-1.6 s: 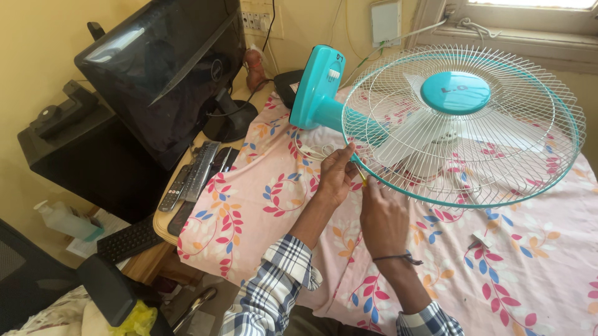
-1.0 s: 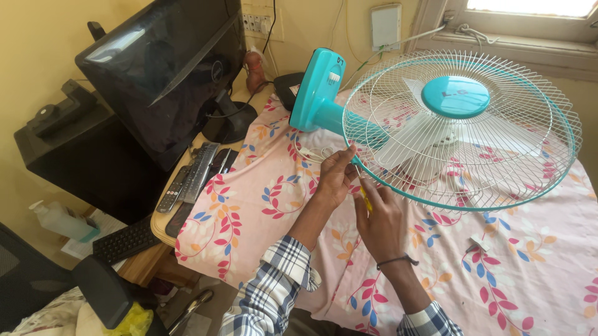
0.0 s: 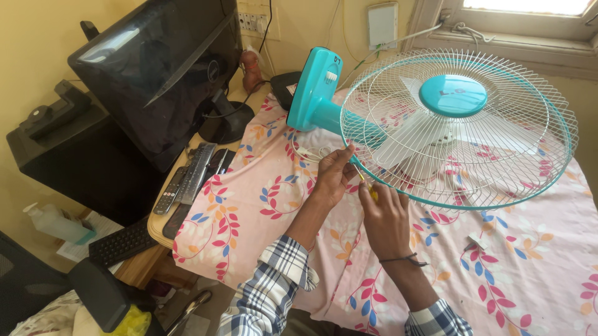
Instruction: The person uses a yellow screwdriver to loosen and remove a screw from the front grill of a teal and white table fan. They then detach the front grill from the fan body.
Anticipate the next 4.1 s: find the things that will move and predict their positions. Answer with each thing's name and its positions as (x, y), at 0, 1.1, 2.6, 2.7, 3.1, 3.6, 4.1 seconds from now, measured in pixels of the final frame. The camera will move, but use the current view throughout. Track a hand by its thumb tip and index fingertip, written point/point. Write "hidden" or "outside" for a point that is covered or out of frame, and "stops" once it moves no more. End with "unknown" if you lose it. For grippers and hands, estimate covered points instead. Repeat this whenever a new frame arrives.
right hand: (366, 198)/(362, 182) (369, 200)/(361, 191) (372, 197)/(364, 204) (372, 196)/(365, 205) (369, 194)/(368, 186) (364, 201)/(357, 177) (366, 191)/(372, 191)

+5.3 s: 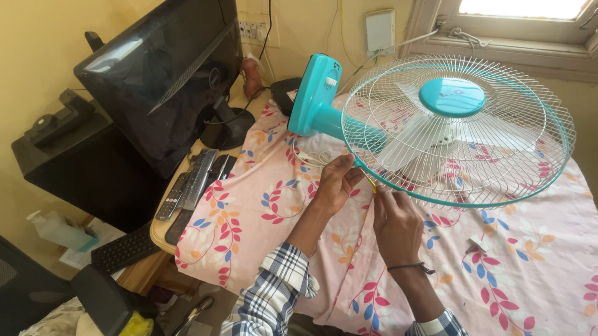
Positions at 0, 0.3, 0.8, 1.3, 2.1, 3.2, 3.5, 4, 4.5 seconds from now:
yellow screwdriver: (374, 187) (379, 190) (375, 189) (379, 192) (378, 183) (385, 189) (381, 186) (385, 191) (381, 187)
right hand: (377, 197)/(378, 187) (376, 200)/(373, 186) (377, 199)/(382, 187) (378, 201)/(371, 185) (385, 198)/(381, 184) (384, 198)/(375, 182) (381, 193)/(387, 177) (384, 200)/(379, 182) (379, 196)/(388, 181)

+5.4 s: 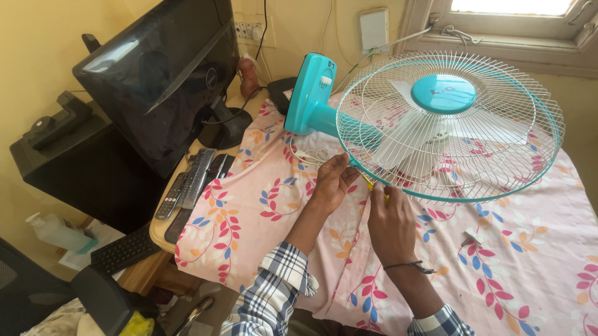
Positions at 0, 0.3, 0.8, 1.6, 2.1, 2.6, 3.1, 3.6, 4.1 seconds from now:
right hand: (374, 197)/(378, 182) (372, 202)/(366, 190) (376, 199)/(376, 182) (378, 201)/(378, 184) (379, 206)/(370, 186) (379, 206)/(370, 189) (378, 201)/(383, 192) (366, 206)/(372, 195) (371, 201)/(375, 191)

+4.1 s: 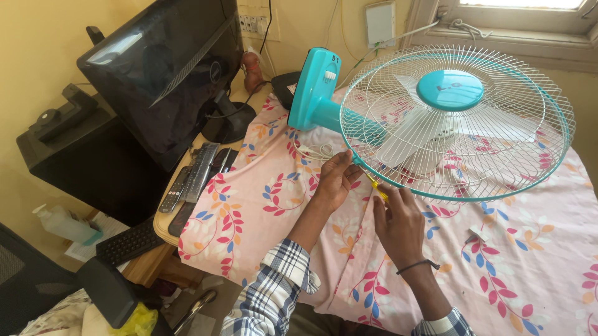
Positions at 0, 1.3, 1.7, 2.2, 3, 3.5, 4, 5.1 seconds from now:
right hand: (376, 199)/(379, 188) (376, 206)/(375, 186) (385, 193)/(397, 186) (377, 190)/(383, 183) (376, 197)/(378, 194) (384, 194)/(392, 191) (383, 198)/(382, 195) (380, 197)/(392, 188)

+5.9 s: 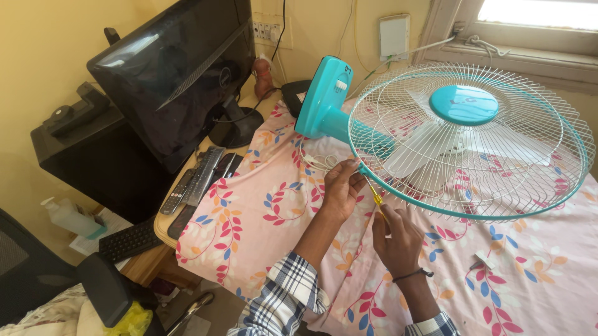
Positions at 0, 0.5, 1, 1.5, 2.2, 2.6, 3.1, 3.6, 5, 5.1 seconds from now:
right hand: (378, 214)/(382, 206) (387, 211)/(390, 208) (386, 210)/(390, 207) (389, 211)/(397, 207) (390, 212)/(393, 203) (394, 210)/(408, 206) (392, 213)/(395, 204) (393, 212)/(401, 208) (394, 214)/(392, 205) (395, 212)/(393, 205)

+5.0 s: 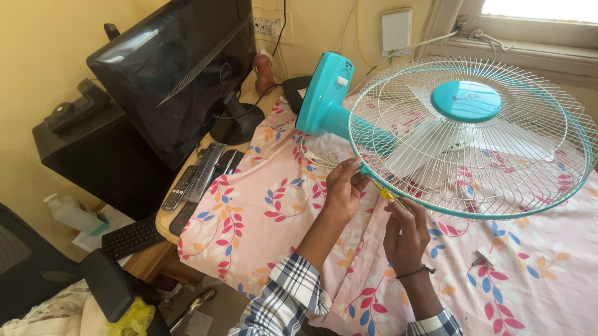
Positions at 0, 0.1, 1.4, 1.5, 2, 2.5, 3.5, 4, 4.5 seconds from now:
right hand: (396, 212)/(395, 202) (397, 210)/(395, 202) (393, 207)/(403, 204) (393, 209)/(405, 205) (388, 209)/(399, 203) (397, 210)/(411, 203) (395, 210)/(405, 205) (399, 211)/(399, 203) (400, 210)/(407, 201)

